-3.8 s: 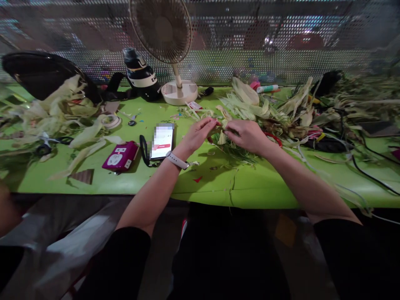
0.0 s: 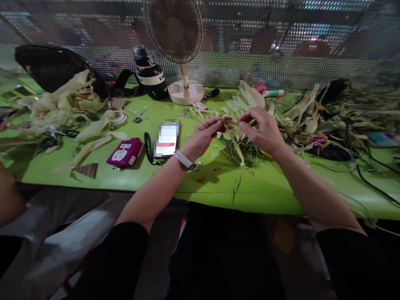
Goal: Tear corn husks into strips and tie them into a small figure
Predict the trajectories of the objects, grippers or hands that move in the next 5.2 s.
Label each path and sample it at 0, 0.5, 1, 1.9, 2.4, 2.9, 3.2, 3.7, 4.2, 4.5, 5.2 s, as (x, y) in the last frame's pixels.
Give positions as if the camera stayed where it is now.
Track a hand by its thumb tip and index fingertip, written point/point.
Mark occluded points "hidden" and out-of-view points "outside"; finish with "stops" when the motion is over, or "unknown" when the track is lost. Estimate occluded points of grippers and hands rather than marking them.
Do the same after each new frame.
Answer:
knotted pale corn husk strip: (230, 127) (228, 129) (230, 131) (229, 132) (230, 137) (230, 142) (232, 138) (228, 132) (228, 126) (228, 131) (225, 133)
left hand: (225, 120)/(228, 120) (226, 122)/(226, 123) (233, 131)/(230, 138) (234, 134)/(231, 132) (239, 137)/(231, 144) (239, 144)/(236, 145) (237, 145)/(233, 146) (227, 128)/(229, 132) (229, 122)/(222, 129) (235, 133)/(220, 135) (232, 130)/(224, 132)
right hand: (237, 125)/(238, 126) (236, 128)/(233, 128) (236, 124)/(233, 127) (239, 121)/(237, 123) (229, 116)/(231, 136) (222, 128)/(232, 143) (227, 124)/(236, 135) (233, 121)/(239, 124) (228, 124)/(233, 129) (228, 127)/(232, 132) (226, 135)/(228, 133)

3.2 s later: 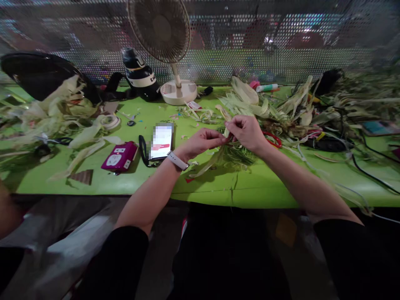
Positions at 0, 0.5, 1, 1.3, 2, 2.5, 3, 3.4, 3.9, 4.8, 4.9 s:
knotted pale corn husk strip: (226, 136) (221, 130) (220, 124) (221, 129) (218, 131) (218, 133) (218, 127) (217, 130) (223, 129) (222, 134) (221, 133)
left hand: (230, 143)/(228, 143) (220, 126)/(222, 129) (221, 119)/(215, 127) (228, 130)/(214, 134) (224, 128)/(217, 130) (222, 127)/(216, 129) (218, 124)/(214, 126) (221, 126)/(213, 127) (221, 130)/(215, 132) (225, 129)/(218, 130) (225, 129)/(218, 130)
right hand: (219, 122)/(230, 133) (225, 118)/(232, 122) (221, 122)/(226, 127) (220, 125)/(225, 130) (220, 133)/(222, 131) (224, 136)/(223, 138) (225, 129)/(225, 126) (216, 141)/(218, 142) (234, 115)/(228, 115) (223, 143)/(224, 140) (223, 141)/(223, 141)

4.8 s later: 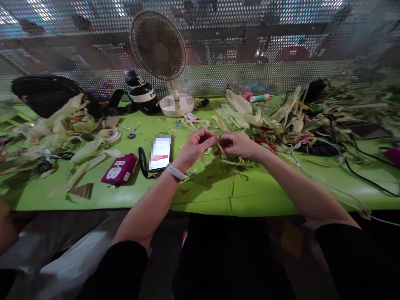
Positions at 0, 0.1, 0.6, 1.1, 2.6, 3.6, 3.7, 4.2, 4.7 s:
left hand: (221, 138)/(215, 140) (221, 139)/(214, 140) (222, 137)/(216, 138) (224, 142)/(220, 143) (219, 139)/(215, 135) (223, 142)/(220, 141) (223, 143)/(219, 143) (217, 148)/(216, 148) (213, 133)/(216, 136)
right hand: (221, 152)/(221, 149) (220, 150)/(220, 150) (225, 135)/(221, 136) (223, 136)/(218, 130) (218, 139)/(221, 143) (216, 134)/(214, 134) (215, 135)/(214, 135) (211, 143)/(214, 148) (220, 123)/(221, 133)

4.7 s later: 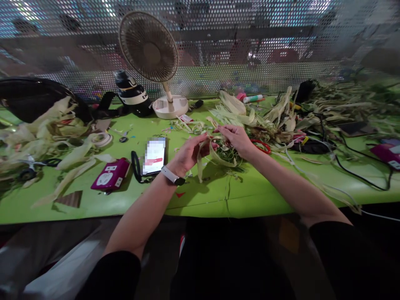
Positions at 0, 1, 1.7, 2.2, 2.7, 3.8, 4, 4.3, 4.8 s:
knotted pale corn husk strip: (210, 140) (205, 141) (211, 137) (211, 138) (212, 140) (219, 133) stops
left hand: (208, 135)/(210, 138) (210, 136)/(206, 130) (209, 136)/(206, 136) (207, 135)/(205, 135) (212, 135)/(207, 137) (220, 144)/(217, 142) (220, 145)/(218, 141) (213, 140)/(213, 141) (222, 143)/(217, 143)
right hand: (215, 124)/(216, 134) (202, 156)/(205, 153) (214, 138)/(216, 137) (213, 139)/(216, 135) (213, 139)/(218, 137) (216, 128)/(220, 133) (215, 128)/(220, 134) (216, 128)/(218, 130) (213, 130)/(216, 134)

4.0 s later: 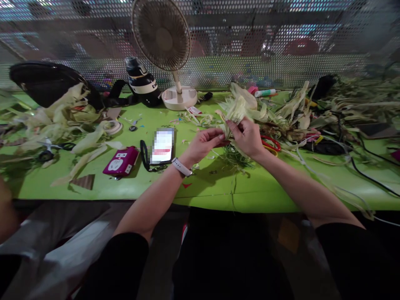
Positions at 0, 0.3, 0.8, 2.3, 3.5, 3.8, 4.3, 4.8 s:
knotted pale corn husk strip: (228, 127) (228, 127) (228, 128) (225, 137) (220, 134) (219, 135) (216, 128) (215, 125)
left hand: (229, 139)/(227, 135) (222, 133)/(222, 135) (231, 137)/(226, 137) (229, 141)/(225, 139) (222, 133)/(218, 136) (222, 134)/(217, 133) (217, 128)/(211, 127) (216, 128)/(210, 127)
right hand: (225, 121)/(229, 128) (226, 121)/(228, 123) (223, 123)/(225, 127) (216, 107)/(218, 113) (218, 131)/(223, 129) (222, 135)/(224, 131) (225, 131)/(220, 121) (246, 110)/(229, 114)

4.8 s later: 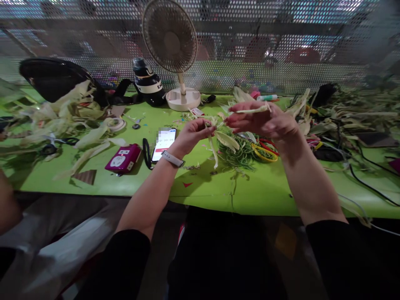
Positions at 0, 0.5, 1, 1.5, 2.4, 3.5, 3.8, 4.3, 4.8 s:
right hand: (249, 113)/(232, 117) (227, 108)/(222, 120) (219, 115)/(224, 126) (218, 121)/(217, 116) (221, 124)/(218, 125) (215, 130)/(216, 126) (216, 129)/(218, 128) stops

